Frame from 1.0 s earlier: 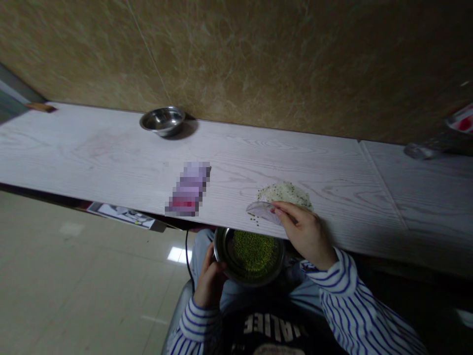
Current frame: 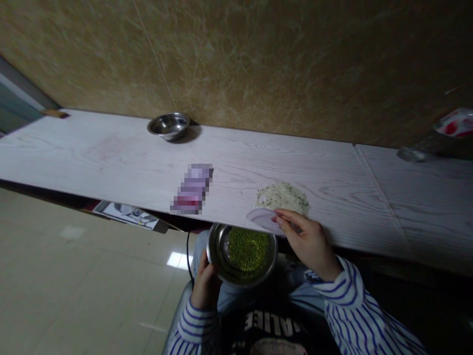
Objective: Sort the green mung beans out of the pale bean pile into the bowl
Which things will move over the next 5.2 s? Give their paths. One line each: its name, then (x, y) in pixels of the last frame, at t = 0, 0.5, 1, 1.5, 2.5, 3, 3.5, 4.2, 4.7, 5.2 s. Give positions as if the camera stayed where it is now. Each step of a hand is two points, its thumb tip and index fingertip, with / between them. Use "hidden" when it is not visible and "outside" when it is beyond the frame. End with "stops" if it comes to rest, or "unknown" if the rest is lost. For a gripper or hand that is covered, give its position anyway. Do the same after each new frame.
steel bowl of green mung beans: (242, 252) (254, 264) (257, 260) (269, 256) (270, 259) (269, 258) (269, 259) (268, 261) (277, 263) (277, 264)
clear plastic protractor: (265, 220) (286, 222) (319, 215) (327, 206) (326, 208) (289, 157) (279, 177) (272, 183) (315, 192) (296, 194)
left hand: (220, 262)/(218, 242) (229, 270)/(225, 252) (230, 258)/(230, 242) (243, 256)/(241, 240) (242, 256)/(241, 236) (241, 258)/(239, 241) unknown
right hand: (278, 218)/(270, 212) (302, 222)/(296, 215) (333, 216)/(328, 209) (337, 213)/(337, 202) (337, 213)/(334, 205) (294, 156)/(289, 151) (283, 172)/(276, 167) (280, 178)/(273, 174) (321, 192)/(319, 186) (301, 196)/(298, 188)

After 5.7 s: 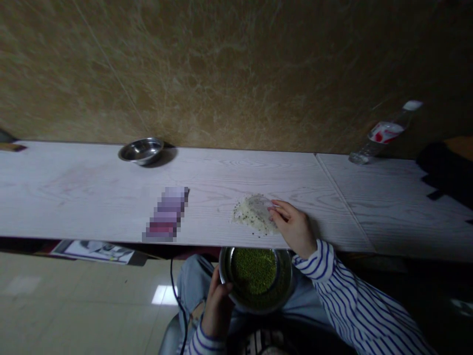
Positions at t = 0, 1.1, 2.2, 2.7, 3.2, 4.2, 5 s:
clear plastic protractor: (261, 208) (288, 231) (269, 219) (273, 223) (271, 237) (261, 237) (260, 216)
right hand: (270, 211)/(267, 203) (300, 229)/(294, 223) (283, 219)/(277, 213) (287, 223)/(281, 217) (286, 233)/(278, 230) (275, 233)/(265, 230) (272, 213)/(264, 209)

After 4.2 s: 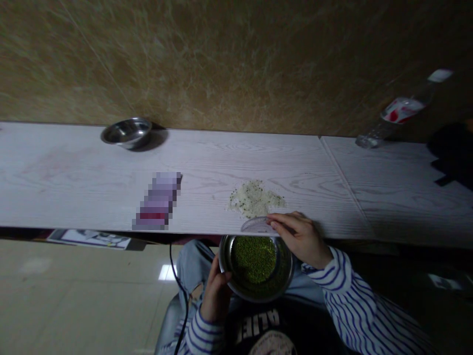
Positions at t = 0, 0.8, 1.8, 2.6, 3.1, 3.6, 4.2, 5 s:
clear plastic protractor: (259, 225) (258, 203) (286, 210) (277, 223) (280, 228) (280, 227) (272, 224) (280, 220)
right hand: (274, 221)/(264, 218) (272, 200)/(263, 196) (300, 211)/(294, 204) (295, 229)/(289, 220) (298, 237)/(291, 228) (297, 235)/(290, 226) (289, 232)/(283, 223) (294, 227)/(289, 218)

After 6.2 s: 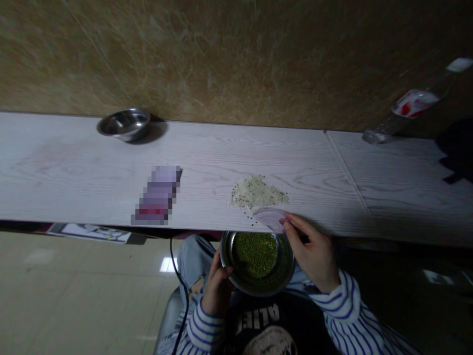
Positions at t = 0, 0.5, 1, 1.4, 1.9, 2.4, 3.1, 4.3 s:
right hand: (287, 224)/(281, 216) (286, 220)/(281, 212) (288, 215)/(284, 207) (283, 215)/(278, 207) stops

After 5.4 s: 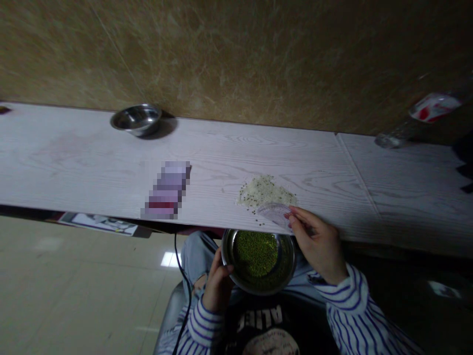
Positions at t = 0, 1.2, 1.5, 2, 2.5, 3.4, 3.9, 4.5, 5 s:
clear plastic protractor: (276, 214) (282, 207) (275, 208) (272, 212) (276, 212) (278, 211) (274, 210) (269, 211) (267, 212)

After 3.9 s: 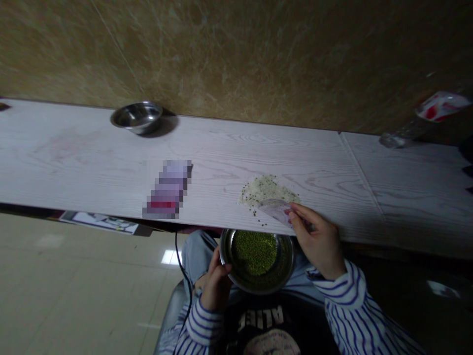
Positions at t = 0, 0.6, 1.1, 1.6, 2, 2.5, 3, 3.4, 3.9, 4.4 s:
steel bowl of green mung beans: (256, 258) (256, 258) (255, 258) (254, 257) (253, 256) (249, 255) (243, 254) (248, 254) (247, 256) (243, 261)
clear plastic protractor: (276, 210) (272, 211) (269, 212) (273, 207) (270, 211) (265, 210) (260, 211) (254, 214) (262, 220) (283, 213)
left hand: (230, 264)/(229, 243) (229, 263)/(228, 243) (227, 263)/(226, 240) (226, 262)/(225, 239) (225, 263)/(225, 241) (221, 263)/(221, 240) (217, 261)/(215, 238) (222, 261)/(220, 237) (218, 267)/(217, 243) (217, 273)/(216, 250)
right hand: (291, 214)/(285, 206) (287, 215)/(281, 207) (284, 216)/(279, 207) (287, 213)/(281, 205) (286, 216)/(281, 207) (281, 213)/(275, 205) (275, 213)/(268, 206) (269, 215)/(261, 207) (278, 223)/(272, 214) (300, 219)/(297, 209)

